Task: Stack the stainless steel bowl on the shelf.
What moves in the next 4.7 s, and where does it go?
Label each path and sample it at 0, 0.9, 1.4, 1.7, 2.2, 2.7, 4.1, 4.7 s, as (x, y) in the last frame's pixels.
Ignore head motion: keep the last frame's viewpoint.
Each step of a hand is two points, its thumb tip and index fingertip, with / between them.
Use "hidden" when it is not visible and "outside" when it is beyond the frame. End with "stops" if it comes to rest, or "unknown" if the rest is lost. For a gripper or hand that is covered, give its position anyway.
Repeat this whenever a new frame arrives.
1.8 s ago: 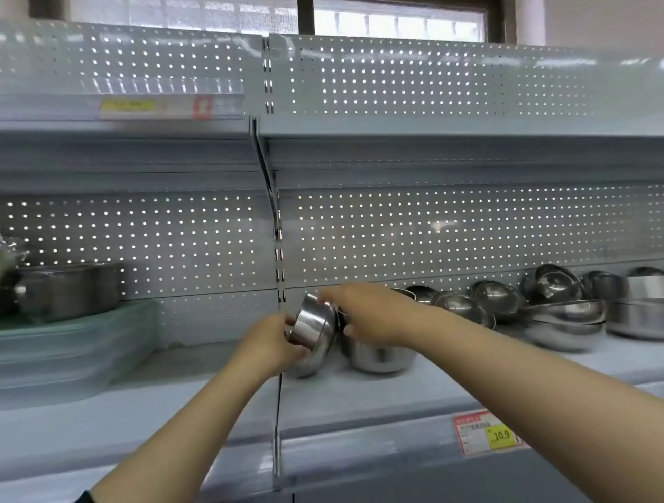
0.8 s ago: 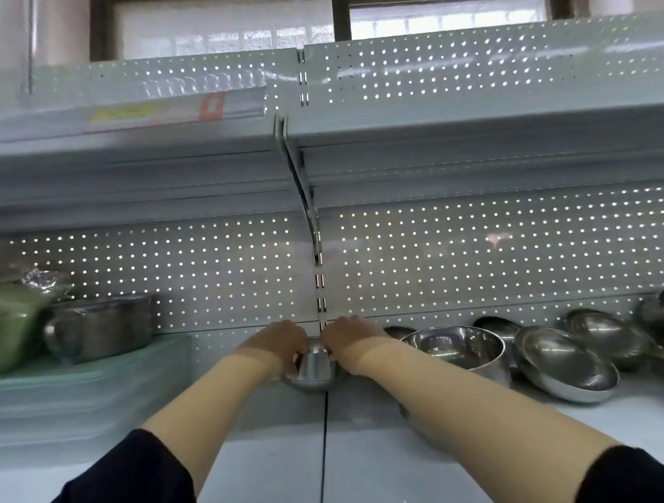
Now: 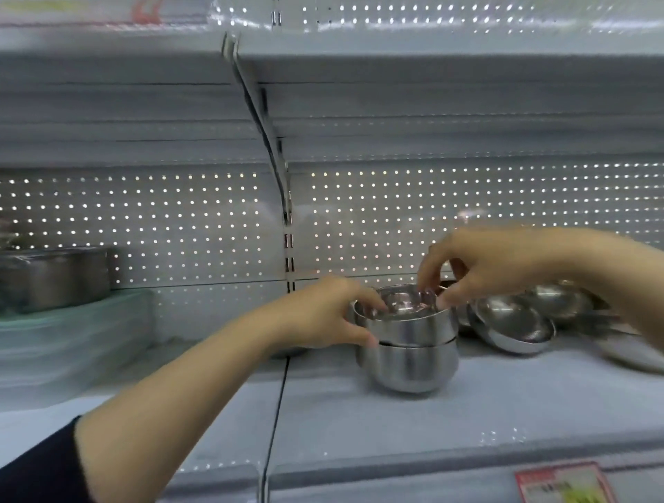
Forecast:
stack of two large steel bowls: (407, 340) (404, 341) (362, 341) (274, 344) (264, 354) stops
small round steel bowl: (359, 301) (359, 301) (359, 301) (359, 301) (359, 301) (373, 313) (360, 319) (360, 318)
medium round steel bowl: (510, 324) (510, 324) (510, 324) (510, 324) (510, 324) (510, 324) (510, 324) (559, 318)
left hand: (380, 341)/(389, 308) (379, 362)/(370, 312) (345, 395)/(331, 351) (248, 410)/(245, 359) (202, 395)/(201, 341) (378, 300)/(377, 289) (368, 306)/(366, 300) (485, 325)/(488, 310)
right hand: (427, 311)/(415, 302) (443, 347)/(439, 320) (398, 351)/(399, 327) (297, 357)/(308, 326) (326, 329)/(323, 290) (417, 296)/(407, 283) (394, 311)/(381, 306) (544, 329)/(530, 330)

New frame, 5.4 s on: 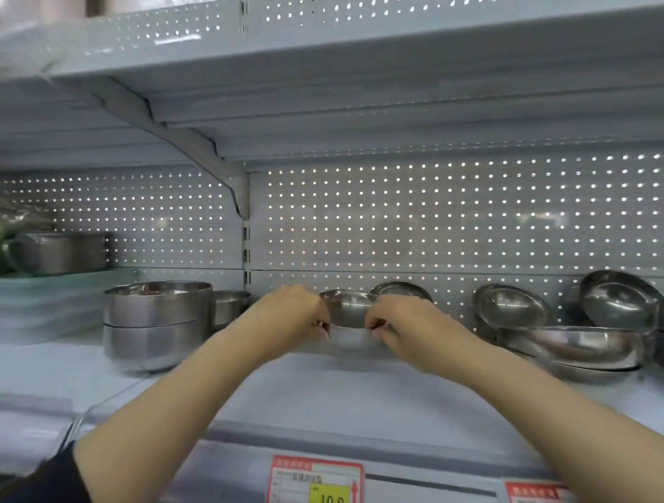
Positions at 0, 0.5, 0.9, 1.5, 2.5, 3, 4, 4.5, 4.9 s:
medium round steel bowl: (350, 320) (275, 339) (284, 339) stops
small round steel bowl: (402, 294) (402, 294) (402, 294) (398, 308) (380, 319) (387, 309) stops
stack of two medium steel bowls: (573, 353) (573, 353) (573, 353) (573, 353) (573, 353) (573, 353) (565, 359) (543, 357) (404, 334)
left hand: (317, 323)/(314, 334) (255, 339)/(251, 337) (331, 304)/(346, 292) (376, 328)/(381, 323) (365, 311)/(366, 302) (413, 311)/(413, 303) (534, 345)/(533, 349) (498, 363)/(494, 346) (370, 341)/(362, 327)
right hand: (379, 326)/(371, 333) (304, 331)/(297, 335) (375, 281)/(364, 280) (430, 329)/(414, 322) (400, 310)/(398, 312) (422, 290)/(411, 284) (608, 348)/(614, 353) (598, 378)/(602, 367) (446, 350)/(454, 340)

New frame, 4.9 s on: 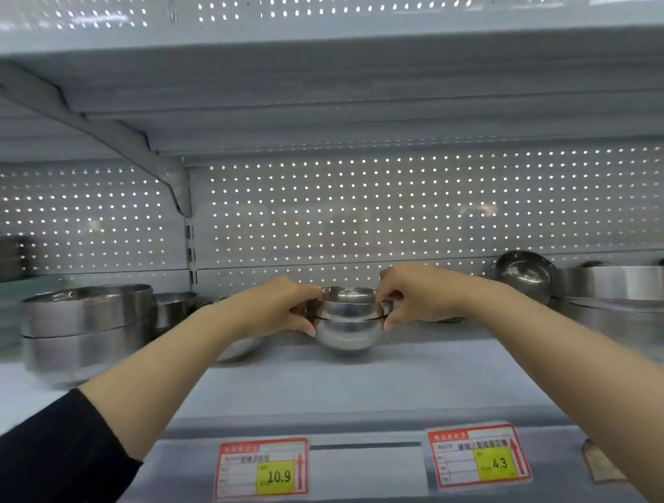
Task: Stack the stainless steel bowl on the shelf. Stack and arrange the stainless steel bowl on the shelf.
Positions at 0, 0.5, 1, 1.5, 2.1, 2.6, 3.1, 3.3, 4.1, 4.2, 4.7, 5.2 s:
stack of two medium steel bowls: (349, 319) (334, 325) stops
small round steel bowl: (443, 284) (441, 284) (439, 284) (437, 291) (411, 297) (406, 305) (398, 302) stops
stack of two large steel bowls: (612, 309) (612, 309) (612, 309) (612, 309) (612, 309) (612, 309) (612, 309) (612, 309) (644, 311) (643, 310) (646, 311) (629, 312)
left hand: (316, 329)/(308, 316) (300, 308)/(325, 292) (446, 296)/(444, 292) (421, 307)/(422, 305) (420, 292)/(416, 285) (408, 298)/(408, 294) (443, 276)/(443, 275) (489, 258)/(492, 258) (597, 298)/(576, 285) (599, 300)/(578, 287) (597, 297)/(568, 269) (606, 343)/(564, 324)
right hand: (384, 330)/(390, 320) (380, 310)/(367, 294) (458, 305)/(445, 305) (466, 310)/(451, 312) (435, 302)/(430, 308) (427, 310)/(418, 306) (462, 285)/(452, 287) (506, 261)/(489, 261) outside outside outside outside/(647, 281)

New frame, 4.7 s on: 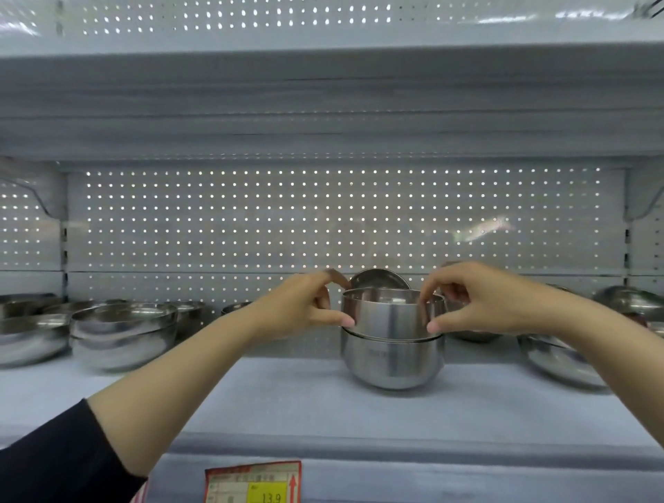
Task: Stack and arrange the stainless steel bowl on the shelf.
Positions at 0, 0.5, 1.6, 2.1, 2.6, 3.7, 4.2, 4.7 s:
stack of two large steel bowls: (393, 338) (393, 338) (244, 335) (238, 332) stops
small straight-sided steel bowl: (378, 280) (378, 280) (378, 280) (378, 280) (377, 303) (344, 320) (349, 320) (336, 319)
left hand: (356, 321)/(352, 290) (363, 369)/(355, 346) (208, 368)/(196, 353) (349, 313)/(360, 303) (352, 328)/(352, 317) (320, 308)/(323, 293) (351, 306)/(348, 301) (420, 320)/(422, 310)
right hand: (424, 332)/(420, 309) (429, 362)/(421, 306) (266, 347)/(270, 302) (383, 288)/(375, 277) (408, 326)/(392, 325) (366, 318)/(356, 306) (378, 309)/(363, 300) (469, 296)/(459, 297)

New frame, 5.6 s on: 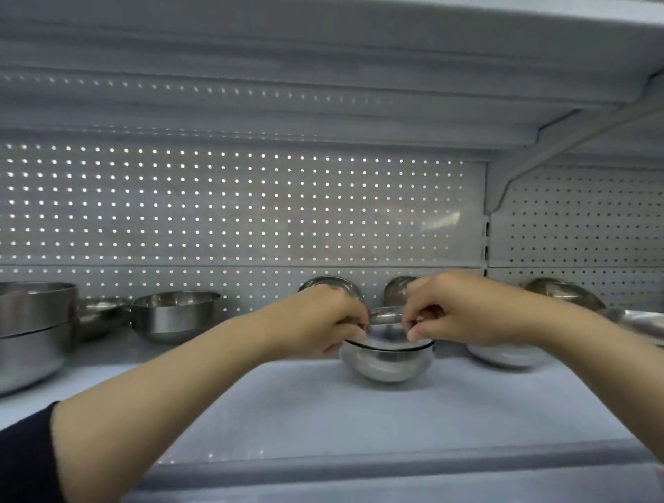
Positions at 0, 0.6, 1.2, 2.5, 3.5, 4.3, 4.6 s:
stack of two medium steel bowls: (387, 345) (391, 345) (357, 341) (196, 339) stops
small round steel bowl: (330, 287) (330, 287) (330, 287) (330, 287) (328, 304) (309, 317) (316, 303)
left hand: (361, 323)/(356, 333) (356, 330)/(349, 337) (323, 350)/(312, 335) (186, 312)/(205, 296) (297, 315)/(304, 305) (285, 304)/(289, 297) (347, 297)/(348, 288)
right hand: (403, 337)/(409, 336) (411, 341)/(421, 344) (393, 352)/(397, 342) (278, 296)/(270, 282) (350, 318)/(342, 323) (328, 314)/(319, 316) (370, 285)/(353, 275)

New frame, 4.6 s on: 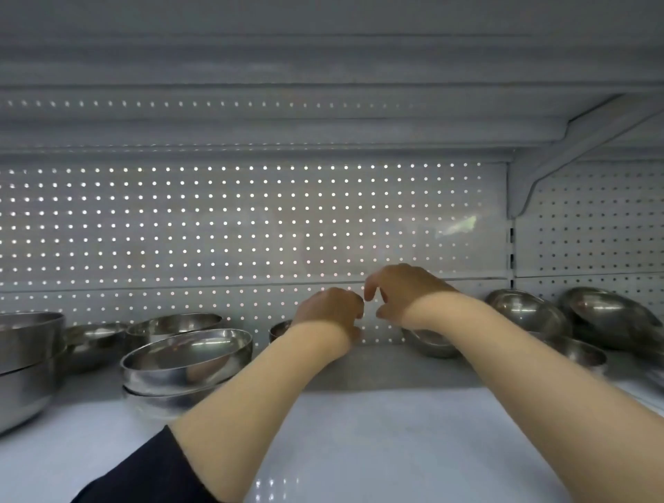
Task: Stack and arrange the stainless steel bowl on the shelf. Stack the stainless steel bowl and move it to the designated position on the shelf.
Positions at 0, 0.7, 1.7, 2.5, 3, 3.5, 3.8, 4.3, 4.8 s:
medium round steel bowl: (434, 337) (435, 323) (400, 343) (349, 381) (333, 370) stops
round steel bowl: (574, 356) (574, 356) (574, 356) (574, 356) (562, 360) (469, 309) (421, 320) (416, 330) (414, 331)
left hand: (357, 319)/(357, 307) (368, 351)/(371, 343) (358, 339)/(360, 332) (340, 365)/(349, 342) (513, 381)/(495, 348) (440, 337)/(443, 336) (404, 342)/(398, 338) (401, 352)/(397, 349) (465, 353)/(467, 347)
right hand: (382, 304)/(363, 294) (436, 337)/(423, 323) (412, 333)/(403, 336) (394, 361)/(377, 345) (578, 396)/(570, 375) (477, 326)/(487, 318) (430, 338)/(444, 333) (423, 349)/(428, 339) (526, 332)/(520, 326)

